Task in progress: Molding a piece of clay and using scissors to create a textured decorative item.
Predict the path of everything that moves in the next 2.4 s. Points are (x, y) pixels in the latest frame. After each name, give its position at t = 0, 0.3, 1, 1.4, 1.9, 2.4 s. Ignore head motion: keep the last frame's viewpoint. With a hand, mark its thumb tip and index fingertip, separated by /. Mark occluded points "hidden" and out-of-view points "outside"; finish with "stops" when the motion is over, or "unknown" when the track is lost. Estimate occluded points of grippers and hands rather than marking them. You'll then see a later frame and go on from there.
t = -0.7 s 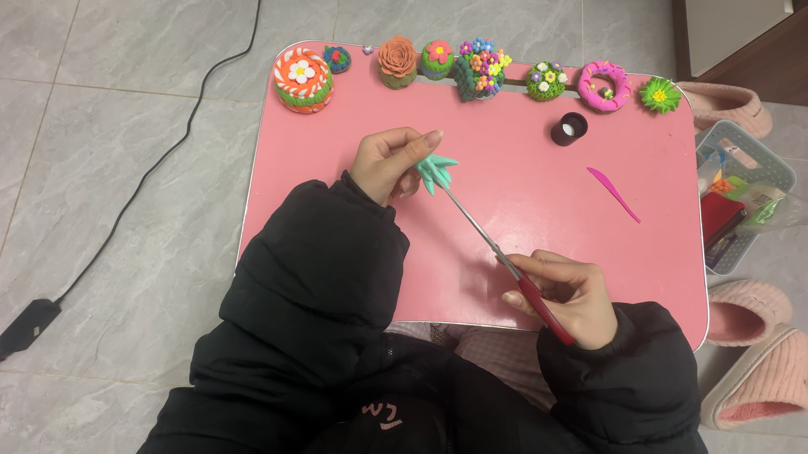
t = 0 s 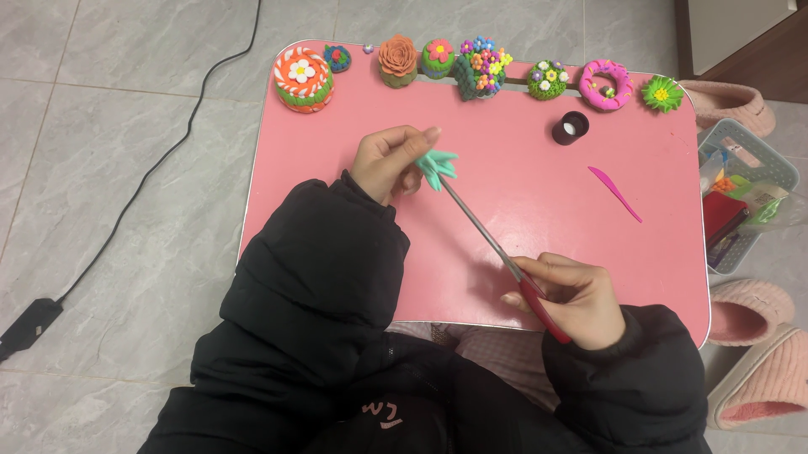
mint green clay flower: (437, 166) (420, 120) (429, 123) (431, 130) (452, 141) (447, 144)
red-handled scissors: (508, 262) (529, 236) (525, 228) (509, 220) (513, 222) (517, 228)
left hand: (428, 130)/(430, 155) (397, 107)/(417, 117) (404, 121)/(427, 109) (411, 122)/(432, 113) (434, 127)/(452, 120) (430, 136)/(445, 128)
right hand: (504, 299)/(512, 258) (543, 284)/(551, 248) (548, 265)/(548, 228) (535, 254)/(537, 220) (533, 253)/(536, 221) (537, 258)/(540, 227)

